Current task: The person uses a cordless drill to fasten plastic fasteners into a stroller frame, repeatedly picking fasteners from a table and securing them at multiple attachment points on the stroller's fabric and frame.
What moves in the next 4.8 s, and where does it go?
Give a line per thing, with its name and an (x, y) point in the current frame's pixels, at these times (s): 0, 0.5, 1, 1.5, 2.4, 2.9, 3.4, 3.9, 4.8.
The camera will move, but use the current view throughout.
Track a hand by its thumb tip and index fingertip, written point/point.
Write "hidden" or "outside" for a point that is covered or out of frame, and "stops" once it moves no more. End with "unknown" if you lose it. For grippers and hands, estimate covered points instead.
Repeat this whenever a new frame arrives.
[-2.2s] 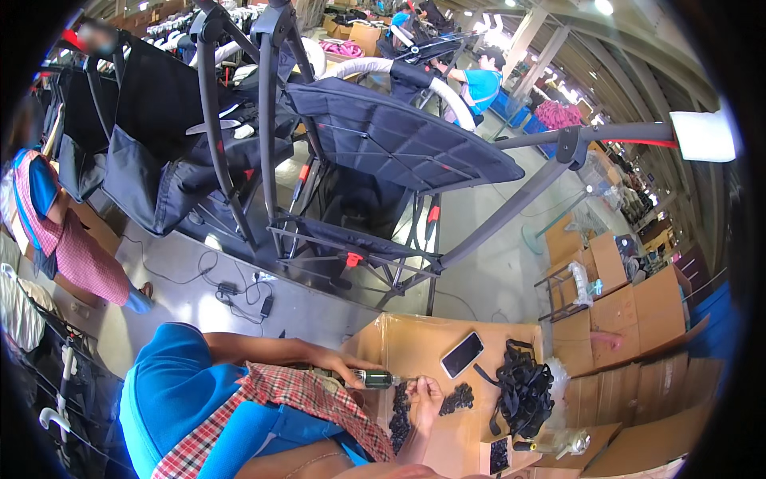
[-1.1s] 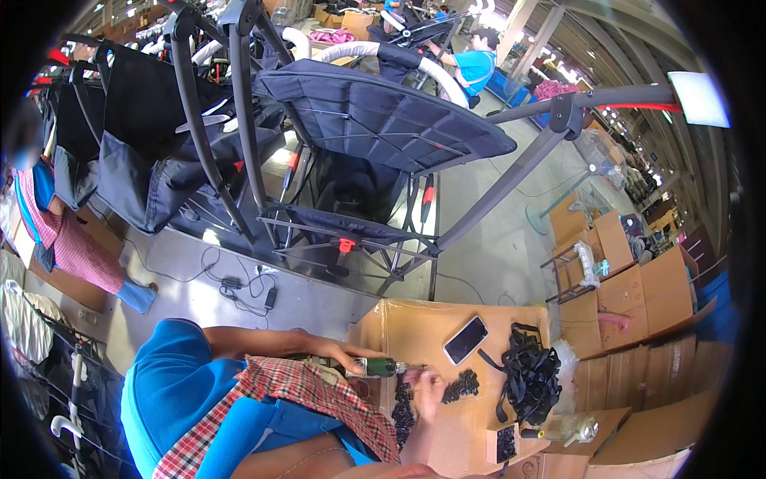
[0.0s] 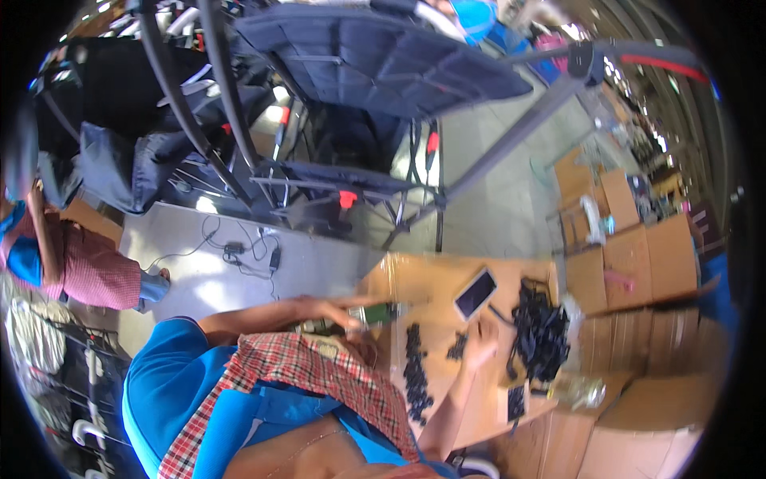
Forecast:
green electric screwdriver: (359, 316) (277, 263) (230, 231) (249, 218) (281, 170) (291, 166) (291, 165) (287, 168) (286, 152)
small black screw: (399, 278) (343, 206) (285, 158) (292, 138) hidden hidden hidden hidden hidden
black plastic fastener: hidden (368, 203) (287, 154) (293, 134) hidden hidden hidden hidden hidden
left hand: (359, 327)/(387, 305) (271, 276)/(312, 229) (207, 244)/(262, 197) (232, 223)/(273, 182) (293, 156)/(282, 142) (305, 161)/(287, 138) (307, 160)/(287, 138) (301, 162)/(286, 143) (295, 140)/(279, 126)
right hand: (473, 321)/(480, 316) (367, 211)/(373, 193) (309, 122)/(323, 101) (280, 122)/(311, 128) (307, 110)/(308, 113) (309, 106)/(309, 109) (308, 110)/(310, 110) (304, 112)/(309, 116) (303, 112)/(305, 106)

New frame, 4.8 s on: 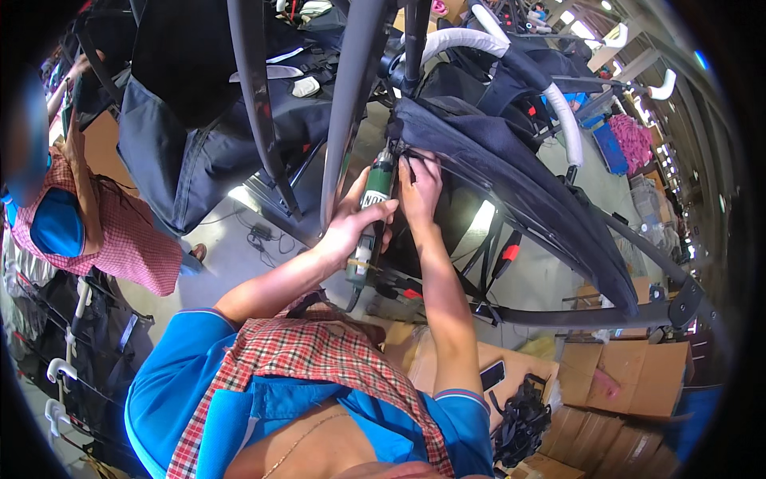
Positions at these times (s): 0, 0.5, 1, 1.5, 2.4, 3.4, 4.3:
green electric screwdriver: (373, 208) (357, 234) (358, 235) (361, 234) (365, 230) stops
left hand: (392, 206)/(372, 167) (377, 238)/(356, 191) (376, 240)/(356, 192) (382, 244)/(365, 196) (388, 238)/(369, 187) (383, 236)/(372, 185) (390, 240)/(375, 185)

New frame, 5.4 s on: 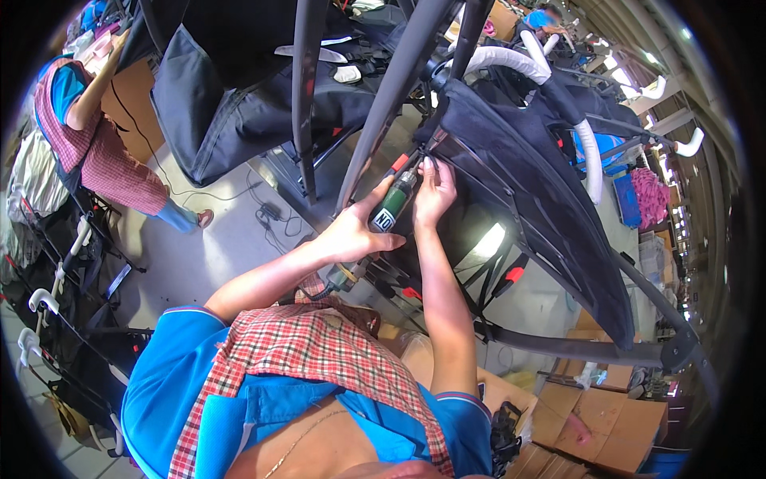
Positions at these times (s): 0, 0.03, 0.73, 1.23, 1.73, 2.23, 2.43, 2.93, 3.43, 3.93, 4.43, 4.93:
green electric screwdriver: (382, 222) (381, 221) (385, 218) (386, 212) (336, 337) (361, 383) (365, 408) (379, 432) (374, 430) (379, 433) (378, 415) (342, 354)
small black screw: hidden hidden hidden hidden hidden hidden (409, 437) (407, 435) (410, 438) (430, 447) (448, 434) (438, 380)
black plastic fastener: hidden hidden hidden hidden hidden hidden hidden hidden hidden hidden (444, 425) (442, 381)
left hand: (399, 243)/(392, 180) (399, 243)/(392, 180) (404, 233)/(398, 174) (396, 215)/(403, 179) (332, 338)/(382, 319) (360, 407)/(376, 380) (372, 429)/(384, 399) (375, 454)/(397, 427) (370, 452)/(393, 424) (378, 454)/(400, 426) (374, 439)/(407, 409) (325, 367)/(391, 352)
right hand: (428, 159)/(427, 157) (428, 160)/(426, 158) (434, 156)/(432, 158) (437, 153)/(434, 157) (439, 339)/(448, 334) (407, 442)/(411, 443) (410, 438)/(413, 439) (417, 441)/(416, 437) (416, 441)/(415, 435) (424, 446)/(427, 445) (447, 429)/(455, 422) (480, 374)/(487, 357)

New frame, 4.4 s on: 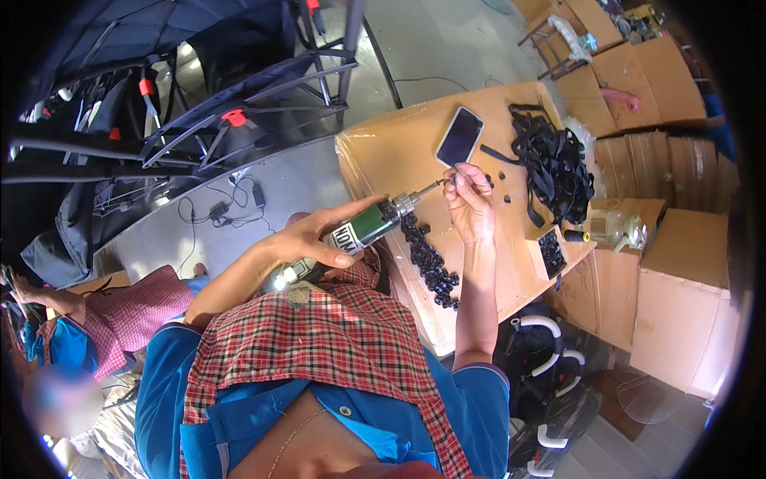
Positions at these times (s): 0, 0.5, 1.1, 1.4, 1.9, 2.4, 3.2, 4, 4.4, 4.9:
green electric screwdriver: (345, 238) (226, 231) (181, 162) (191, 162) (229, 104) (262, 66) (280, 66) (278, 66) (261, 72) (262, 71)
small black screw: (444, 181) (303, 144) (224, 51) (228, 56) hidden hidden hidden hidden hidden hidden
black plastic fastener: (452, 178) (307, 138) (226, 46) (228, 53) (266, 6) hidden hidden hidden hidden hidden
left hand: (353, 267)/(382, 201) (204, 258)/(274, 178) (155, 192)/(215, 106) (171, 185)/(214, 113) (237, 104)/(247, 63) (286, 59)/(265, 36) (299, 64)/(275, 38) (302, 62)/(269, 37) (284, 66)/(252, 42) (283, 66)/(250, 41)
right hand: (460, 179)/(459, 164) (374, 89)/(368, 72) outside outside (295, 5)/outside (290, 6)/outside outside outside outside (307, 1)/outside

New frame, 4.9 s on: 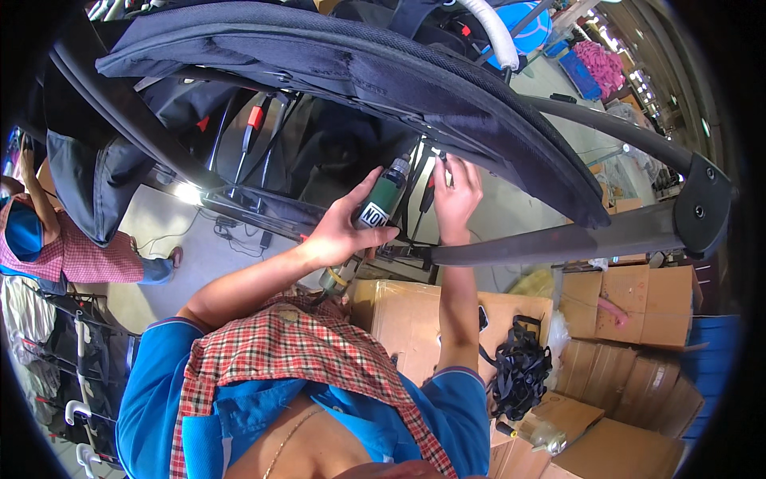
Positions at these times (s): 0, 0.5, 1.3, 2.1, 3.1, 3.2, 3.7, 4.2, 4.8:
green electric screwdriver: (372, 217) (371, 217) (373, 220) (393, 223) (417, 232) stops
left hand: (394, 235)/(380, 170) (392, 234)/(381, 168) (393, 239)/(389, 177) (415, 241)/(398, 181) (440, 243)/(414, 193) (439, 241)/(416, 194) (431, 244)/(404, 182) (434, 244)/(408, 187) (436, 244)/(410, 188)
right hand: (442, 161)/(449, 156) (438, 156)/(446, 154) (445, 151)/(449, 136) (444, 138)/(444, 127) (442, 146)/(438, 138) (441, 146)/(437, 140) (443, 146)/(434, 145) (442, 145)/(431, 144) (445, 146)/(430, 151)

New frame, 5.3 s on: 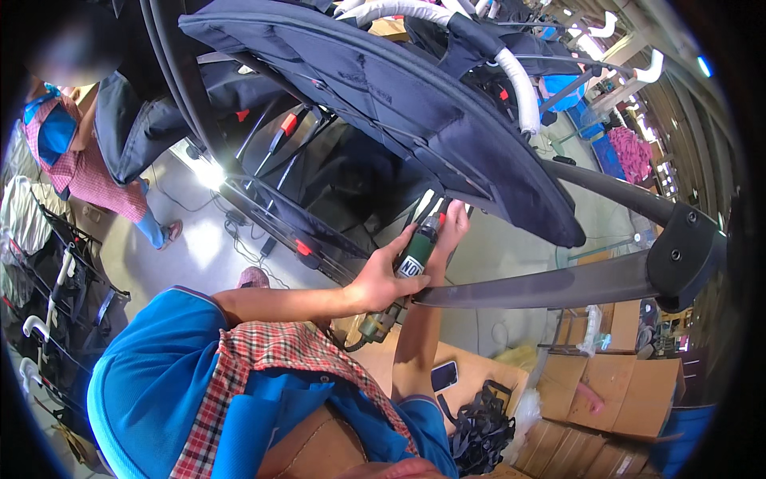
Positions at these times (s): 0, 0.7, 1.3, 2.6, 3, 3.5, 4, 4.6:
green electric screwdriver: (409, 268) (164, 228) (271, 145) (270, 344) (289, 401) (285, 410) stops
stroller frame with dark fabric seat: (381, 156) (363, 154) (358, 145) (313, 274) stops
small black screw: hidden hidden hidden hidden (372, 425) (350, 429) (351, 428) (341, 428)
left hand: (425, 281)/(412, 223) (139, 233)/(189, 197) (311, 125)/(303, 141) (279, 360)/(296, 339) (284, 423)/(316, 396) (276, 434)/(315, 407) (280, 435)/(319, 409) (278, 434)/(312, 409)
right hand: (452, 201)/(441, 215) (449, 215)/(442, 218) (462, 221)/(454, 224) (375, 424)/(377, 426) (374, 428)/(375, 429) (353, 429)/(354, 427) (357, 429)/(356, 426) (346, 425)/(346, 426)

